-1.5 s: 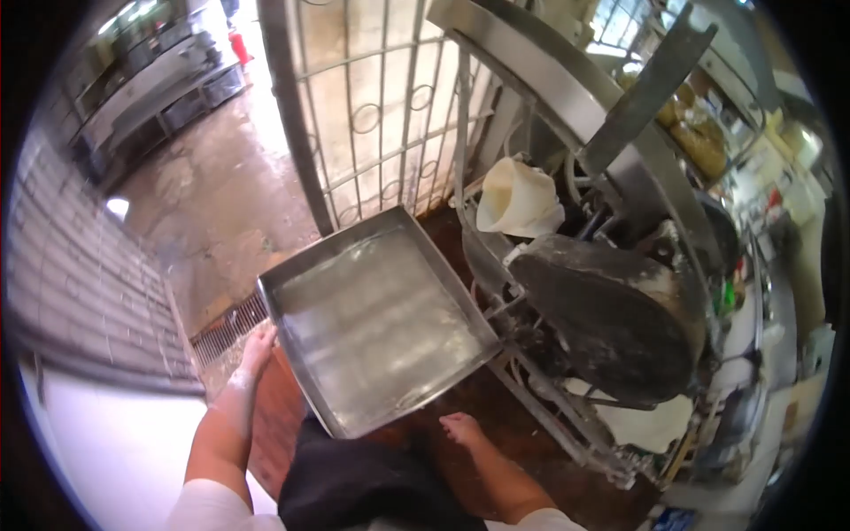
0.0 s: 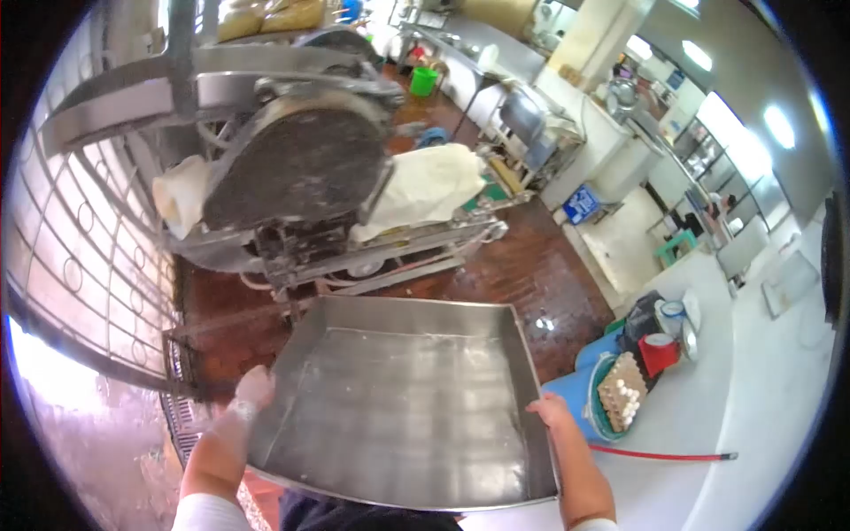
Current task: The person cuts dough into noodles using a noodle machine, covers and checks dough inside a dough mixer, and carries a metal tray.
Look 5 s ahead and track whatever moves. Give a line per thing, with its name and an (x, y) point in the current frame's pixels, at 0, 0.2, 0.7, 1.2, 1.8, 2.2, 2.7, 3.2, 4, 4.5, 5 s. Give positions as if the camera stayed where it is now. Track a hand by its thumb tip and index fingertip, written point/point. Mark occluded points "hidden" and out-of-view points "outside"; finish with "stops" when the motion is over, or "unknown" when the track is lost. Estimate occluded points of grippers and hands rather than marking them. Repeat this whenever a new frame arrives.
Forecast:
large square metal tray: (409, 405) (490, 386) (628, 282) (655, 212) (621, 160) (602, 133) (553, 94) (507, 62) (424, 32) (403, 32) (407, 34)
left hand: (270, 373)/(263, 376) (364, 338)/(352, 341) (509, 287)/(501, 294) (575, 257)/(575, 264) (563, 223)/(564, 220) (555, 193)/(554, 193) (530, 149)/(532, 150) (490, 118)/(490, 118) (411, 97)/(410, 97) (393, 90)/(392, 91) (387, 92)/(386, 94)
right hand: (527, 409)/(529, 405) (595, 412)/(597, 407) (714, 284)/(716, 278) (696, 168)/(702, 164) (655, 128)/(654, 124) (629, 102)/(628, 100) (571, 61)/(570, 60) (527, 32)/(525, 31) (452, 1)/outside (433, 4)/outside (434, 8)/(431, 4)

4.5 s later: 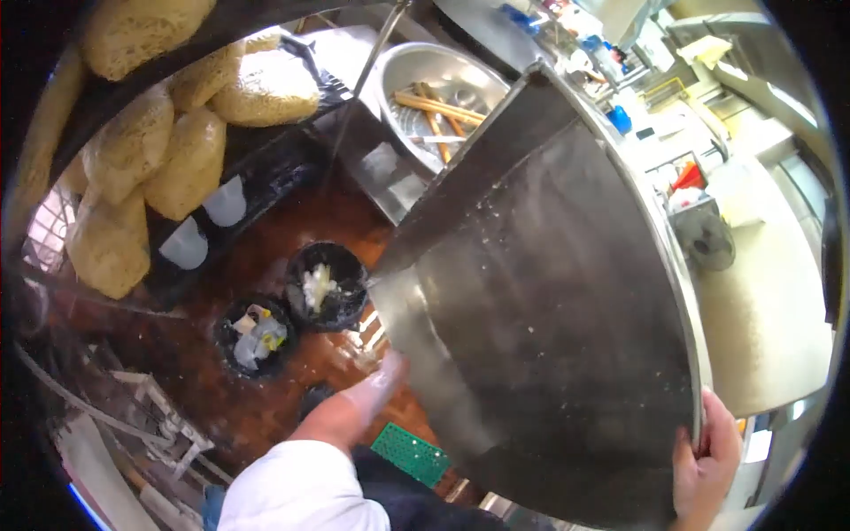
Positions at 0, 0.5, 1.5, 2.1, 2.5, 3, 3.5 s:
large square metal tray: (551, 312) (549, 329) (498, 456) (477, 507) (440, 496) (412, 499) (417, 492)
left hand: (403, 356)/(405, 354) (390, 347)/(391, 344) (473, 347)/(466, 337) (515, 411)/(516, 402) (492, 420)/(494, 414) (470, 414)/(470, 409) (461, 429)/(462, 425)
right hand: (690, 438)/(710, 400) (666, 459)/(687, 426) outside outside outside outside outside

